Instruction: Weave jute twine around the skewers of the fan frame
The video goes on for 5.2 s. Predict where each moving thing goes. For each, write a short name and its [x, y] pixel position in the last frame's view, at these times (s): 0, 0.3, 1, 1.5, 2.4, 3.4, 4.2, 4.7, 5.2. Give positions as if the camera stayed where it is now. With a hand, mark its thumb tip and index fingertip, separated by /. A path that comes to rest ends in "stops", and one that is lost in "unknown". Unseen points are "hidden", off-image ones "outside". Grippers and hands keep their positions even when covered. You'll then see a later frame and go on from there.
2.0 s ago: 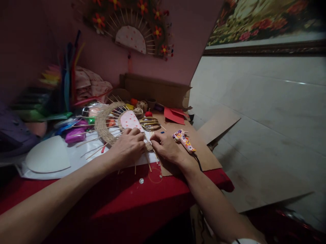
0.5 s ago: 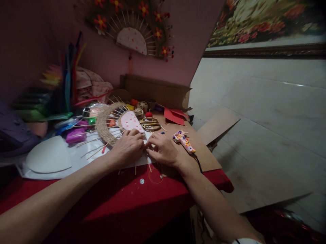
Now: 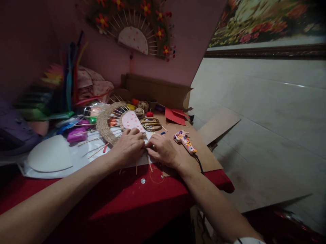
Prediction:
floral-patterned hot glue gun: [185, 142] [185, 142] [182, 138] [179, 139] [161, 146] [161, 147] [163, 147] stops
right hand: [149, 148]/[149, 149] [148, 147]/[149, 149] [182, 140]/[184, 138] [177, 150]/[176, 150] [159, 158]/[162, 164] [159, 158]/[162, 164] [159, 158]/[162, 164] [158, 157]/[161, 164] [160, 153]/[163, 164]

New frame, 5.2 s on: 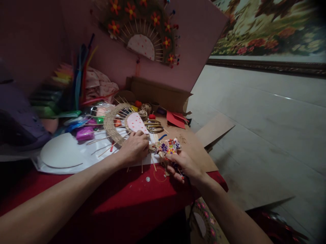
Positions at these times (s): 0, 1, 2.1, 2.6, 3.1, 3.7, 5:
floral-patterned hot glue gun: [170, 148] [188, 146] stops
right hand: [166, 154]/[168, 164] [169, 145]/[167, 144] [155, 157]/[158, 162] stops

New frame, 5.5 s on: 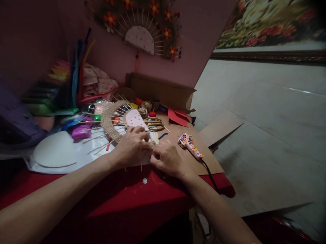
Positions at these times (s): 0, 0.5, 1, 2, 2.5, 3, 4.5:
left hand: [149, 149]/[149, 151] [149, 149]/[148, 151] [149, 152]/[149, 153] [148, 143]/[146, 146] [156, 147]/[152, 148] [155, 146]/[151, 148] [154, 144]/[150, 147]
right hand: [154, 155]/[156, 160] [154, 155]/[156, 160] [155, 154]/[156, 159] [161, 145]/[163, 151] [162, 151]/[161, 153] [161, 151]/[160, 153] [189, 144]/[190, 140]

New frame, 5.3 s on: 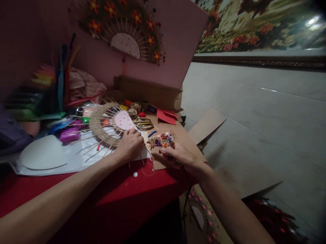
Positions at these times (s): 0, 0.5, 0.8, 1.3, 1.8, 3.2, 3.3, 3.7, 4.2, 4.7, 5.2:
floral-patterned hot glue gun: [164, 141] [160, 141] [159, 142] [159, 144] [159, 145] [157, 146] [157, 146] [159, 146] [172, 138] [168, 137] [176, 142]
right hand: [160, 150]/[166, 155] [156, 150]/[164, 155] [155, 150]/[162, 154] [155, 152]/[161, 156] [155, 151]/[160, 159] [154, 153]/[159, 162] [154, 153]/[159, 162] [154, 151]/[160, 160] [167, 142]/[170, 143] [165, 138]/[162, 137] [145, 146]/[144, 148]

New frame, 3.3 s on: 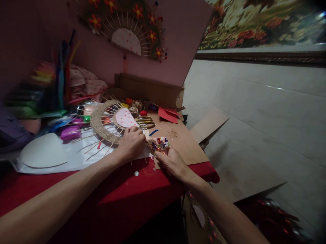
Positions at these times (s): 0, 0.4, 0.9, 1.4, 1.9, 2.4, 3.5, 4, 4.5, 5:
floral-patterned hot glue gun: [159, 145] [161, 144] [174, 136] [170, 136] [178, 141] stops
left hand: [146, 139]/[143, 143] [146, 139]/[143, 142] [146, 140]/[144, 142] [145, 138]/[144, 141] [144, 136]/[142, 139] [142, 137]/[143, 138] [140, 138]/[149, 139] [141, 136]/[147, 137] [141, 137]/[149, 138] [141, 137]/[150, 139]
right hand: [156, 152]/[161, 161] [156, 150]/[162, 159] [169, 141]/[172, 142] [167, 137]/[164, 135] [146, 145]/[146, 146] [149, 143]/[146, 138] [149, 142]/[147, 140] [149, 142]/[147, 142] [150, 141]/[149, 143] [150, 141]/[151, 143]

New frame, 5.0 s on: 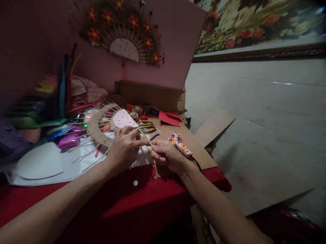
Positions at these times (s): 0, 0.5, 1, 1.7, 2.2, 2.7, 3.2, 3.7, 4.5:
left hand: [140, 142]/[150, 144] [140, 141]/[149, 144] [137, 138]/[148, 136] [130, 134]/[142, 131] [138, 141]/[141, 143] [138, 143]/[138, 147] [139, 145]/[139, 145] [140, 142]/[140, 146] [143, 144]/[144, 145]
right hand: [149, 147]/[150, 148] [150, 147]/[149, 149] [149, 141]/[150, 147] [148, 140]/[152, 147] [152, 136]/[152, 149] stops

